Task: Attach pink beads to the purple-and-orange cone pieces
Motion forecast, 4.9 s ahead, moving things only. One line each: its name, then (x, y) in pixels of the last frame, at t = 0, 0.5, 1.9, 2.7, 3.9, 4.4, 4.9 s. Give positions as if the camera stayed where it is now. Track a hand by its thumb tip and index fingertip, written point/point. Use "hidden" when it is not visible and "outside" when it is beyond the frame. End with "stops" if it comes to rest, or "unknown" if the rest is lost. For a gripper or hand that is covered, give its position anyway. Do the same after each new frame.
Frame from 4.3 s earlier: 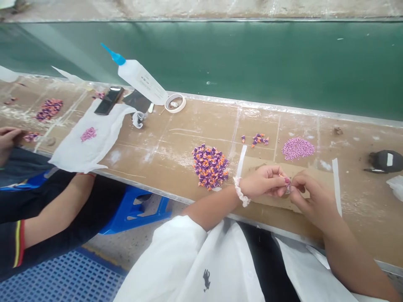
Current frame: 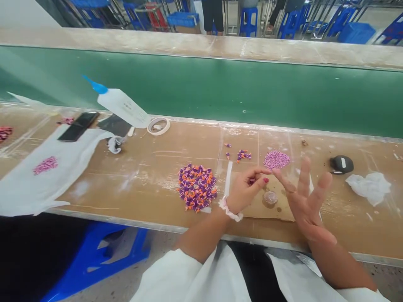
left hand: (270, 178)/(270, 175) (273, 186)/(276, 187) (276, 196)/(283, 187) (268, 189)/(279, 188) (276, 211)/(281, 203) (275, 217)/(280, 201) (272, 212)/(278, 199)
right hand: (299, 257)/(327, 178) (278, 276)/(312, 201) (263, 252)/(287, 224) (261, 246)/(250, 213) (274, 242)/(266, 205) (277, 239)/(272, 200) (280, 238)/(270, 201)

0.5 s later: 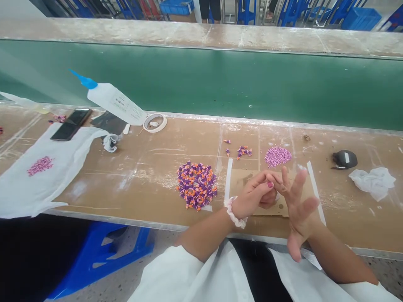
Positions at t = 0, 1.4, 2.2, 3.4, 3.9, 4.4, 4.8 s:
left hand: (276, 183)/(279, 185) (279, 194)/(286, 184) (271, 187)/(283, 186) (280, 210)/(284, 202) (278, 216)/(284, 199) (275, 211)/(282, 198) (278, 213)/(281, 197)
right hand: (282, 274)/(319, 201) (265, 250)/(292, 225) (264, 244)/(252, 211) (277, 241)/(269, 204) (281, 238)/(275, 198) (284, 237)/(274, 200) (298, 235)/(278, 196)

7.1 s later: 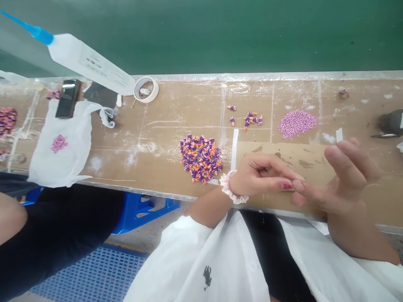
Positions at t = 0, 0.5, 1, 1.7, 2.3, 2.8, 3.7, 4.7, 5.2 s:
left hand: (291, 191)/(296, 184) (295, 193)/(298, 182) (290, 188)/(294, 182) (288, 187)/(289, 181) (286, 189)/(284, 185) (285, 191)/(278, 184) (292, 203)/(280, 189) (293, 199)/(269, 186) (269, 179)/(262, 162)
right hand: (292, 203)/(291, 187) (299, 214)/(289, 185) (296, 195)/(292, 178) (307, 212)/(290, 181) (298, 218)/(281, 186) (298, 217)/(285, 186) (293, 216)/(282, 187) (298, 217)/(291, 187) (329, 178)/(349, 202)

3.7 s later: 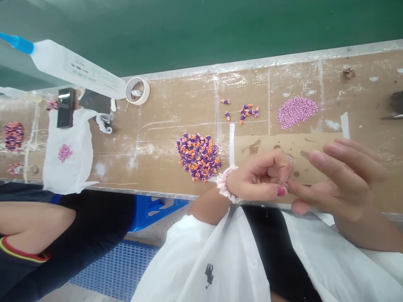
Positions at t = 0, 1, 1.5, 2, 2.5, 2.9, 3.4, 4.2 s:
left hand: (291, 201)/(278, 186) (291, 196)/(266, 183) (265, 176)/(259, 157) (257, 151)/(247, 143) (260, 143)/(249, 142) (260, 142)/(250, 145) (263, 140)/(252, 142) (261, 137)/(249, 138)
right hand: (293, 213)/(280, 184) (298, 214)/(290, 183) (332, 171)/(355, 195) (393, 161)/(357, 172) outside outside/(374, 144) (321, 115)/(358, 76) (348, 99)/outside

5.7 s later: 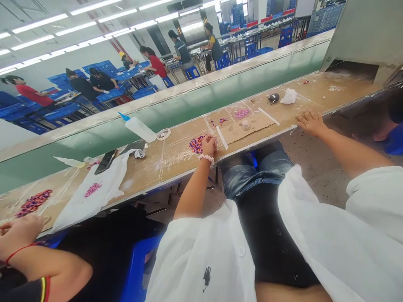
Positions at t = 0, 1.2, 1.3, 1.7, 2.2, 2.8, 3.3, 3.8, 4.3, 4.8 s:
purple-and-orange cone piece: hidden hidden hidden hidden hidden (194, 126) (214, 107) (219, 111) (224, 115) hidden
left hand: (215, 133)/(217, 134) (218, 157)/(221, 161) (218, 158)/(221, 159) (206, 144)/(208, 148) (190, 116)/(190, 124) (178, 127)/(189, 121) (203, 102)/(211, 101) (227, 110)/(229, 113) (221, 112)/(223, 115) (228, 109)/(230, 113)
right hand: (297, 123)/(297, 118) (293, 123)/(290, 118) (290, 119)/(288, 111) (259, 109)/(249, 96) (220, 126)/(225, 125) (198, 124)/(198, 127) (220, 112)/(218, 115) (231, 112)/(227, 110) (230, 114)/(231, 117) (230, 104)/(230, 104)

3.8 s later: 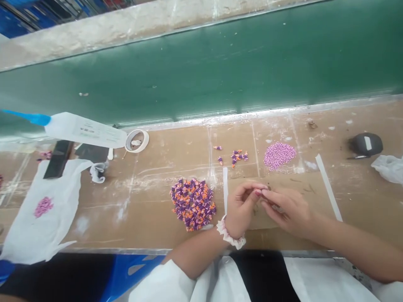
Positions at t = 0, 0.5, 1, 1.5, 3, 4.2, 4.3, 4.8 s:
purple-and-orange cone piece: (244, 194) (250, 184) hidden hidden hidden (269, 194) (269, 194) (272, 201)
small pink bead: hidden hidden hidden (278, 204) (286, 206) (287, 202) (284, 202) (283, 202)
left hand: (261, 191)/(263, 190) (247, 178)/(249, 174) (265, 182)/(265, 181) (280, 203)/(278, 209) (278, 204)/(283, 199) (277, 194)/(274, 194) (276, 194)/(274, 196) (275, 192)/(273, 200)
right hand: (269, 201)/(262, 200) (261, 148)/(261, 153) (272, 158)/(274, 163) (281, 201)/(281, 208) (291, 207)/(290, 194) (289, 207)/(294, 208) (288, 207)/(292, 210) (287, 208)/(290, 209)

